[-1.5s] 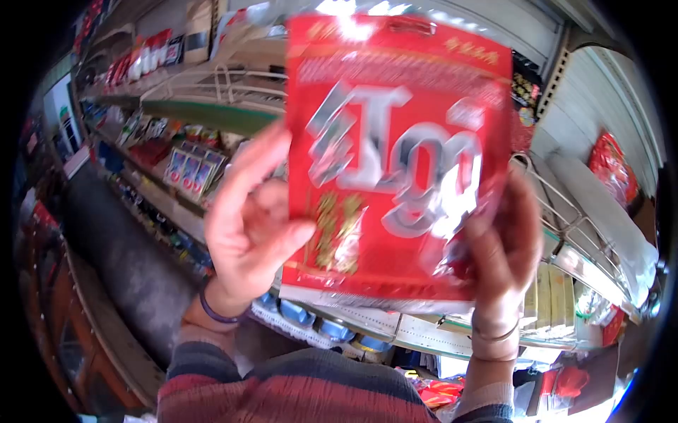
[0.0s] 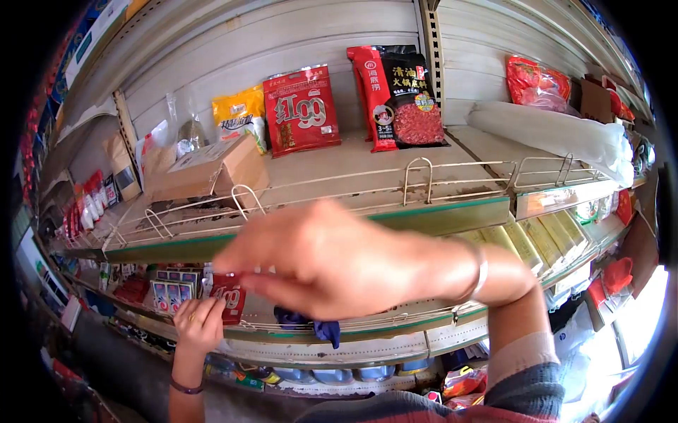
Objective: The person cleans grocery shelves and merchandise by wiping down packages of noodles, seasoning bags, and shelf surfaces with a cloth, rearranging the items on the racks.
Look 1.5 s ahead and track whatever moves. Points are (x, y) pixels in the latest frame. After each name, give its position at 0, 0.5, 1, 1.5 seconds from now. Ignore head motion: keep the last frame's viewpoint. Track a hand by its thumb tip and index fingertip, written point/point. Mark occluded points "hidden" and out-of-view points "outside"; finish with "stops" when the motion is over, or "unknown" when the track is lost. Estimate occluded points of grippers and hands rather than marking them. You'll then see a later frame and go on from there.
red Hong 99 seasoning packet: (302, 110) (302, 110) (292, 114) (300, 43)
left hand: (214, 310)/(219, 300) (308, 69)/(309, 52) (289, 96)/(277, 100) (292, 69)/(286, 76)
right hand: (256, 276)/(240, 264) (336, 103)/(341, 98) (317, 117)/(326, 117) (331, 29)/(328, 30)

